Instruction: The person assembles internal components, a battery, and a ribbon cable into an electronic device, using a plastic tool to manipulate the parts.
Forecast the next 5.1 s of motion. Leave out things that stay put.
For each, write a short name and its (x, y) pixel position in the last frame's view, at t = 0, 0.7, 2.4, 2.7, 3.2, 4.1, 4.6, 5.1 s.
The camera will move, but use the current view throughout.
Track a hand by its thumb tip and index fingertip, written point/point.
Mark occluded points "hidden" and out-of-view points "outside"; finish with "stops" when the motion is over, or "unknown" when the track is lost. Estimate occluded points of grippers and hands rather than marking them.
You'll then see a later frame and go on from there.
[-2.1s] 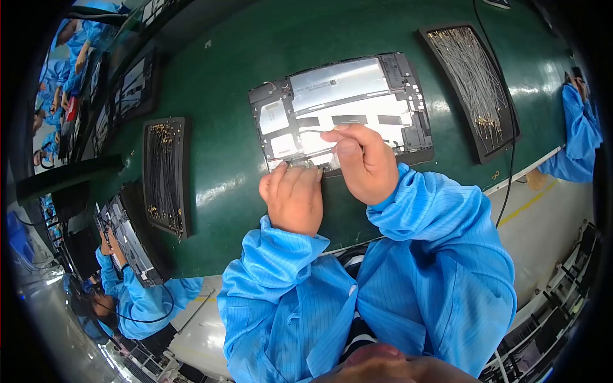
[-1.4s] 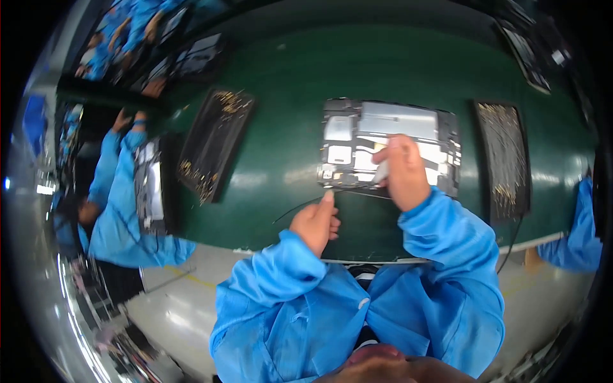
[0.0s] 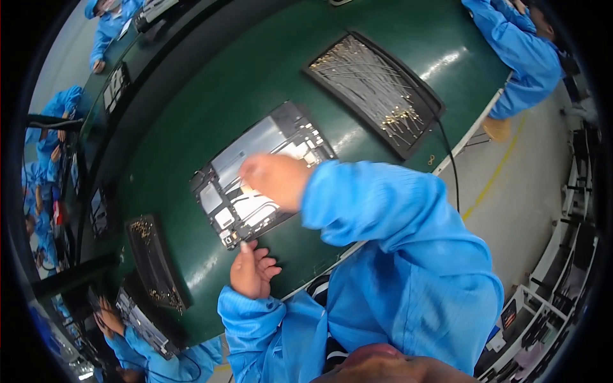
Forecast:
open tablet chassis: (262, 174) (262, 174) (262, 174) (262, 174) (262, 174) (254, 181) (209, 208) (90, 182)
white pointed plastic tool: hidden hidden (320, 185) (318, 185) (315, 184) (343, 165) (350, 191) (272, 91)
left hand: (245, 245)/(259, 243) (240, 243)/(256, 243) (298, 204)/(296, 198) (297, 205)/(295, 198) (297, 205)/(295, 198) (230, 214)/(220, 208) (193, 230)/(190, 226) (200, 222)/(205, 219)
right hand: (246, 179)/(246, 177) (387, 110)/(393, 112) (330, 162)/(325, 150) (329, 170)/(325, 156) (326, 172)/(322, 157) (337, 135)/(333, 125) (311, 164)/(321, 178) (246, 62)/(259, 68)

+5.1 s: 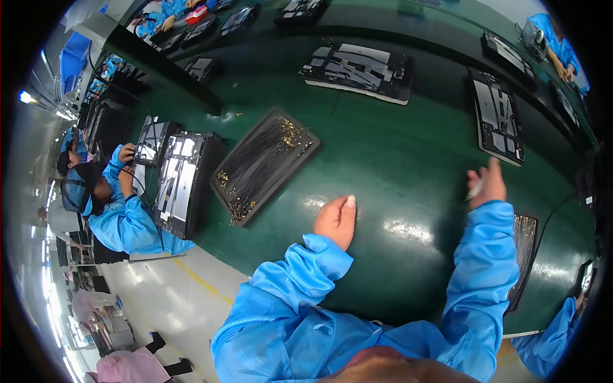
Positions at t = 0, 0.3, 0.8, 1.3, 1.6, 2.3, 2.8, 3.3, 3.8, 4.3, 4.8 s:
open tablet chassis: (496, 115) (492, 113) (479, 115) (428, 230) stops
white pointed plastic tool: (475, 190) (494, 169) (472, 165) hidden hidden hidden hidden hidden (427, 263) (421, 260) (422, 260)
thin black antenna cable: hidden hidden hidden hidden hidden hidden (382, 305) (415, 299) (366, 258) (367, 250) (367, 249)
left hand: (351, 201)/(350, 200) (358, 206)/(354, 203) (360, 203)/(356, 201) (388, 238)/(402, 229) (347, 191)/(341, 186) (290, 177)/(287, 175) (360, 290)/(366, 286) (377, 290)/(385, 285) (385, 255)/(390, 251) stops
right hand: (490, 158)/(483, 164) (506, 148)/(498, 154) (481, 135)/(475, 143) (357, 316)/(351, 307) (350, 315)/(346, 312) (366, 275)/(364, 277) (391, 300)/(387, 289) (398, 292)/(391, 295) (442, 256)/(442, 241) (431, 259)/(432, 242) (428, 261)/(429, 244)

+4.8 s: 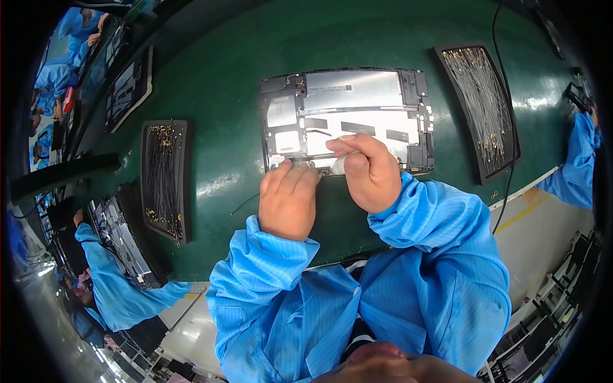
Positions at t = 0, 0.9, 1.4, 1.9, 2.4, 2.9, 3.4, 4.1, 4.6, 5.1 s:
white pointed plastic tool: (337, 166) (330, 157) (306, 138) hidden hidden hidden hidden (402, 165) (399, 165) (424, 162)
thin black antenna cable: (249, 200) (229, 187) (305, 171) (316, 107) stops
thin gray antenna cable: hidden hidden hidden hidden hidden hidden (293, 203) (293, 182) (291, 182) hidden
left hand: (310, 183)/(315, 172) (251, 180)/(258, 175) (310, 186)/(317, 183) (264, 177)/(294, 179) (262, 177)/(291, 180) (323, 223)/(322, 197) (357, 191)/(361, 181) (360, 176)/(362, 167) (357, 173)/(359, 166) (346, 176)/(351, 167)
right hand: (342, 163)/(338, 143) (331, 125)/(325, 113) (302, 139)/(298, 123) (463, 101)/(461, 96) (475, 145)/(478, 143) (464, 202)/(459, 195) (390, 179)/(382, 181) (416, 156)/(412, 141) (409, 152)/(401, 146) (379, 155)/(381, 135)

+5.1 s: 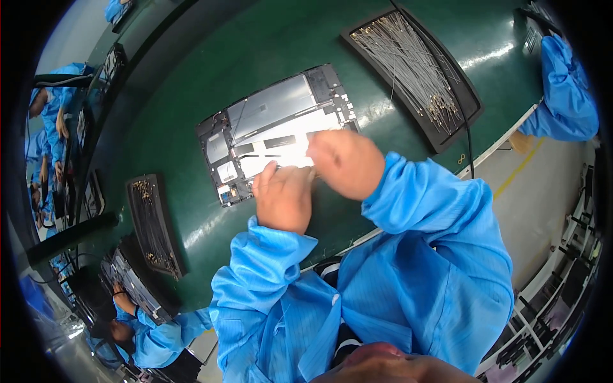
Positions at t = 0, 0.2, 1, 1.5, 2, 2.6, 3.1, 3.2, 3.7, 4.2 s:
open tablet chassis: (278, 134) (278, 134) (183, 106) (136, 99) stops
white pointed plastic tool: (367, 148) (379, 144) (292, 107) (362, 104) hidden hidden hidden hidden hidden hidden
left hand: (301, 182)/(302, 172) (215, 183)/(204, 178) (212, 191)/(208, 188) (209, 186)/(216, 187) (206, 187)/(211, 187) (248, 256)/(241, 255) (239, 259)/(237, 259) (239, 261)/(237, 261) (241, 255)/(239, 257) (217, 238)/(216, 237)
right hand: (310, 156)/(309, 137) (372, 107)/(365, 100) (248, 68)/(260, 83) (331, 55)/(338, 50) (346, 136)/(348, 120) (345, 146)/(342, 128) (348, 178)/(340, 162) (349, 181)/(341, 166) (349, 175)/(344, 160) (342, 178)/(343, 162)

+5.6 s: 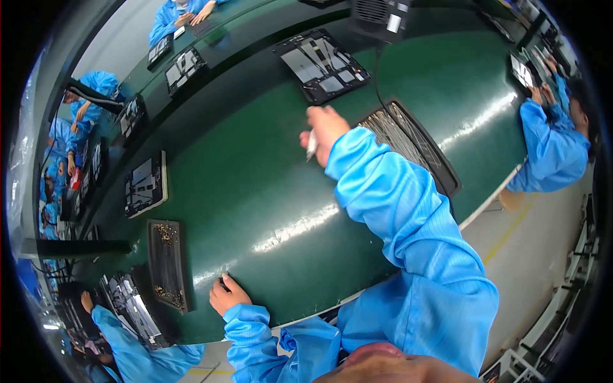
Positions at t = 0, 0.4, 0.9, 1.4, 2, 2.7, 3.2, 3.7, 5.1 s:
open tablet chassis: (323, 65) (306, 63) (273, 83) (280, 227) (307, 241) stops
white pointed plastic tool: (312, 145) (328, 108) (291, 134) hidden hidden hidden hidden (333, 283) hidden
thin black antenna cable: hidden hidden hidden hidden hidden (229, 274) (306, 304) (258, 312) (250, 309)
left hand: (225, 278)/(218, 281) (227, 281)/(220, 286) (228, 280)/(221, 285) (256, 274)/(262, 256) (173, 261)/(169, 262) (220, 284)/(214, 284) (298, 308)/(293, 302) (298, 289)/(295, 286) (301, 294)/(294, 288)
right hand: (309, 110)/(313, 110) (334, 80)/(330, 89) (280, 101)/(277, 112) (307, 312)/(300, 302) (305, 309)/(308, 309) (292, 297)/(294, 288) (309, 295)/(316, 303) (311, 265)/(308, 261) (291, 281)/(293, 275)

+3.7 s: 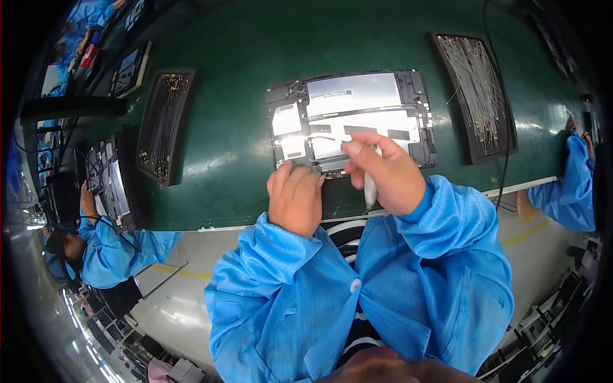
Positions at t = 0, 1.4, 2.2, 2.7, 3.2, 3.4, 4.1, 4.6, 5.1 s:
white pointed plastic tool: (370, 184) hidden (344, 158) (319, 154) (341, 167) (352, 174) (408, 209) (397, 243) (426, 161)
thin black antenna cable: (257, 198) (248, 191) (314, 193) (315, 175) (294, 148) (293, 137) hidden hidden hidden
thin gray antenna cable: hidden hidden hidden hidden hidden hidden (357, 201) (365, 217) (294, 191)
left hand: (316, 182)/(316, 176) (319, 190)/(313, 178) (316, 206)/(315, 198) (317, 195)/(321, 189) (289, 189)/(308, 185) (288, 185)/(311, 184) (340, 225)/(332, 194) (352, 212)/(360, 203) (371, 173)/(373, 165)
right hand: (353, 147)/(345, 147) (319, 162)/(322, 158) (346, 126)/(339, 119) (315, 158)/(311, 144) (414, 97)/(412, 94) (474, 110)/(480, 104) (390, 208)/(374, 183) (379, 202)/(360, 221) (455, 139)/(444, 120)

